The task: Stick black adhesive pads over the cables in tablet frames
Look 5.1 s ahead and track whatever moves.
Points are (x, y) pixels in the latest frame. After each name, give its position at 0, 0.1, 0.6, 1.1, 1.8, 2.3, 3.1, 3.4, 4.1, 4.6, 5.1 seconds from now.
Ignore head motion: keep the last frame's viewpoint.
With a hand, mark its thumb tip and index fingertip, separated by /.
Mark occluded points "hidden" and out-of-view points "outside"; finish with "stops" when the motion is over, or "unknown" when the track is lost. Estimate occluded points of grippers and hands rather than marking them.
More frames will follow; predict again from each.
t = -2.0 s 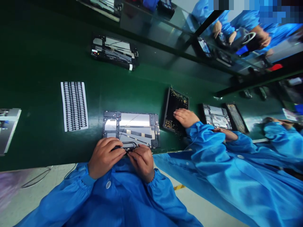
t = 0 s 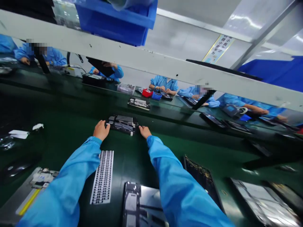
black tablet frame with silver panel: (123, 124) (122, 124) (130, 132) (146, 161) (148, 157) stops
left hand: (112, 121)/(109, 120) (111, 118)/(108, 116) (116, 132)/(113, 128) (111, 177)/(117, 174) (107, 192)/(111, 183) outside outside outside outside outside (150, 199)/(147, 181)
right hand: (136, 125)/(137, 124) (133, 126)/(135, 125) (145, 135)/(145, 136) (152, 176)/(151, 171) (111, 195)/(111, 197) outside outside outside outside outside (191, 213)/(185, 197)

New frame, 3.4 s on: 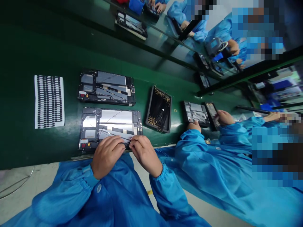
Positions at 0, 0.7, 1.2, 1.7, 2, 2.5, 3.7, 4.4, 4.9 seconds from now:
black tablet frame with silver panel: (107, 87) (107, 87) (107, 87) (107, 87) (106, 90) (109, 87) (111, 130) stops
left hand: (123, 148)/(125, 148) (128, 146)/(128, 146) (127, 146)/(128, 146) (97, 117)/(95, 103) (82, 91)/(78, 86) (82, 94)/(76, 84) (50, 132)/(57, 119) (72, 155)/(77, 148) (96, 155)/(96, 154)
right hand: (131, 146)/(130, 147) (134, 146)/(132, 145) (134, 149)/(130, 145) (140, 122)/(138, 114) (129, 95)/(127, 97) (135, 96)/(131, 94) (57, 124)/(61, 125) (106, 154)/(103, 155) (107, 155)/(103, 155)

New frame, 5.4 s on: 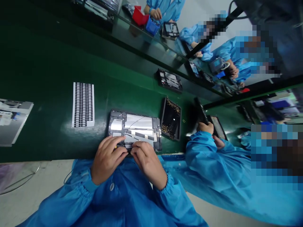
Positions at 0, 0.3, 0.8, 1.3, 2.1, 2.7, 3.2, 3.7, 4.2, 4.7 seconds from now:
left hand: (125, 153)/(126, 153) (126, 152)/(128, 153) (129, 151)/(130, 151) (129, 151)/(131, 153) (113, 159)/(118, 152) (81, 129)/(86, 118) (80, 125)/(85, 114) (150, 152)/(151, 152) (149, 150)/(149, 150) (152, 150)/(152, 150)
right hand: (133, 154)/(131, 153) (132, 153)/(130, 152) (136, 154)/(135, 151) (136, 152)/(134, 151) (132, 162)/(128, 154) (88, 120)/(90, 122) (119, 123)/(118, 126) (157, 151)/(154, 152) (154, 149)/(152, 149) (158, 151)/(158, 149)

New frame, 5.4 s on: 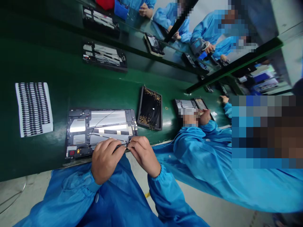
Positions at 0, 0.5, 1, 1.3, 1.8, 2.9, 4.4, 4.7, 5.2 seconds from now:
black tablet frame with silver panel: (101, 132) (101, 132) (101, 132) (101, 132) (96, 94) (94, 91) stops
black tablet frame with silver panel: (104, 55) (104, 55) (104, 55) (104, 55) (104, 55) (69, 42) (99, 133) stops
left hand: (123, 148)/(124, 149) (122, 149)/(124, 148) (111, 160)/(117, 151) (77, 159)/(62, 140) (71, 107)/(64, 95) outside (28, 135)/(39, 126) (30, 142)/(33, 133) (88, 158)/(86, 157)
right hand: (129, 148)/(127, 147) (129, 149)/(127, 146) (125, 157)/(122, 147) (133, 152)/(134, 138) (125, 107)/(122, 105) (110, 65)/(108, 67) (31, 139)/(34, 140) (92, 147)/(90, 150) (100, 158)/(96, 156)

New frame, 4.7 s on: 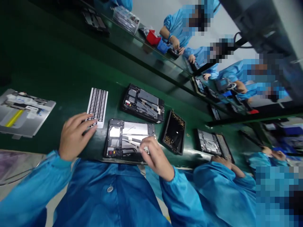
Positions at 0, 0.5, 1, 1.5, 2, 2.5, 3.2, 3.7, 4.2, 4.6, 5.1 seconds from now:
left hand: (97, 129)/(100, 124) (126, 156)/(126, 155) (125, 156)/(126, 156) (125, 156)/(128, 156) (125, 156)/(126, 155) (125, 156)/(126, 156) (125, 155)/(127, 157) (127, 156)/(128, 156) (126, 156)/(128, 156) (112, 153)/(116, 148) (87, 125)/(96, 116)
right hand: (141, 149)/(139, 150) (135, 160)/(131, 156) (131, 158)/(127, 155) (135, 158)/(132, 155) (132, 158)/(130, 156) (132, 157)/(129, 156) (132, 157)/(129, 156) (134, 157)/(132, 155) (134, 158)/(131, 155) (130, 164)/(127, 155) (116, 143)/(114, 139)

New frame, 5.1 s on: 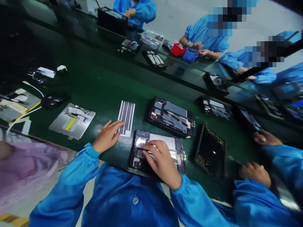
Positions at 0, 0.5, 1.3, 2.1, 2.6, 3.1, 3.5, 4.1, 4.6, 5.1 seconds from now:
black tablet frame with silver panel: (159, 153) (159, 153) (159, 153) (159, 153) (159, 153) (159, 153) (159, 153) (160, 149) (160, 157) (171, 111)
left hand: (118, 133)/(125, 125) (116, 132)/(123, 121) (150, 151)/(150, 145) (176, 174)/(176, 171) (178, 172)/(176, 172) (178, 172)/(177, 172) (178, 173)/(177, 172) (148, 163)/(147, 151) (142, 169)/(138, 151) (164, 114)/(153, 101)
right hand: (144, 153)/(141, 149) (119, 135)/(120, 136) (196, 182)/(194, 180) (181, 173)/(176, 171) (186, 175)/(183, 170) (185, 174)/(181, 172) (183, 178)/(177, 170) (179, 181)/(182, 169) (195, 177)/(192, 166) (197, 128)/(194, 124)

